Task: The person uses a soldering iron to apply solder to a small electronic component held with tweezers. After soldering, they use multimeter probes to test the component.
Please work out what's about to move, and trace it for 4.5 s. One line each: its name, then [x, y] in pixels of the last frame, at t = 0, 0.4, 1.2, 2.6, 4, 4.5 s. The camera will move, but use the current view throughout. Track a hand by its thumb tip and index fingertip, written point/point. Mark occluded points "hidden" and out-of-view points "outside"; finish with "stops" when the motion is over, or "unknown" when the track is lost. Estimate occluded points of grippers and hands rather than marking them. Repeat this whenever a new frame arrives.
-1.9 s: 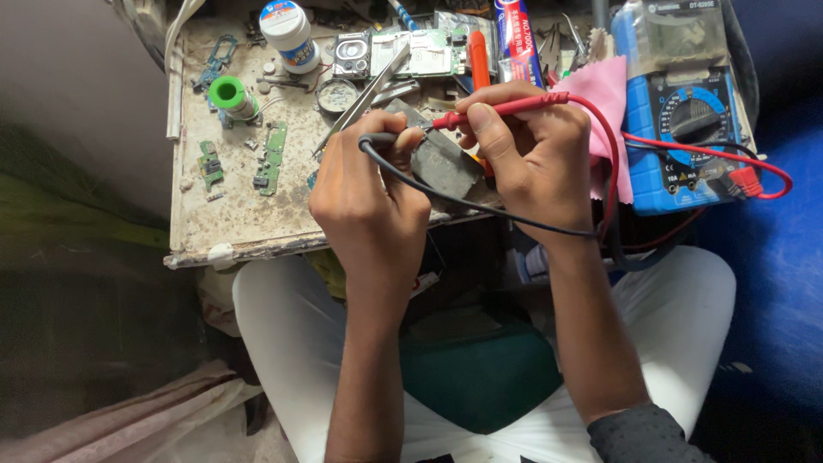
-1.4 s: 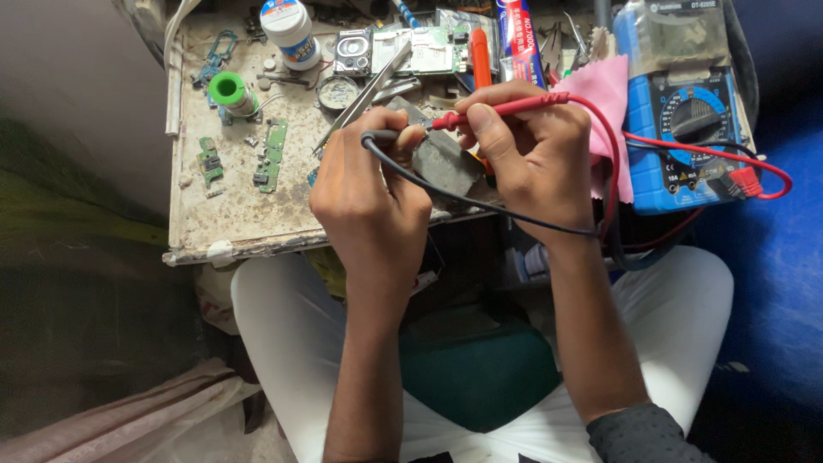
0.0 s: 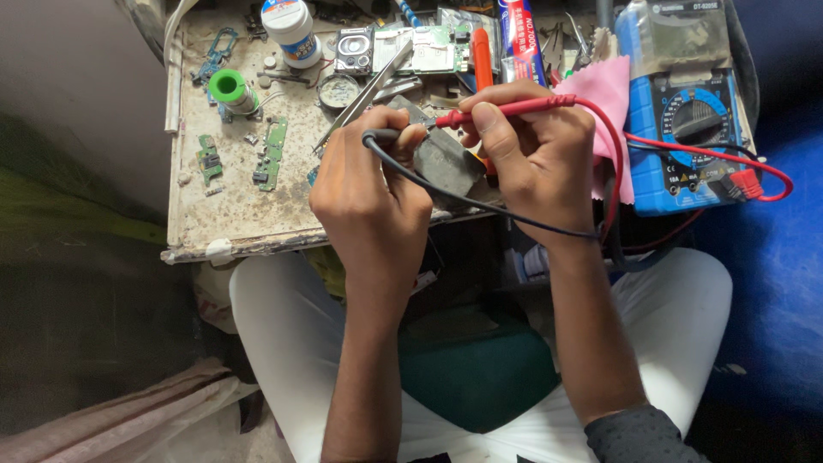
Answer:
red multimeter probe: [504, 109] [501, 112] [487, 106] [490, 106] stops
right hand: [481, 105]/[467, 109] [481, 107]/[464, 112] [458, 104]/[461, 107] [461, 100]/[458, 108] stops

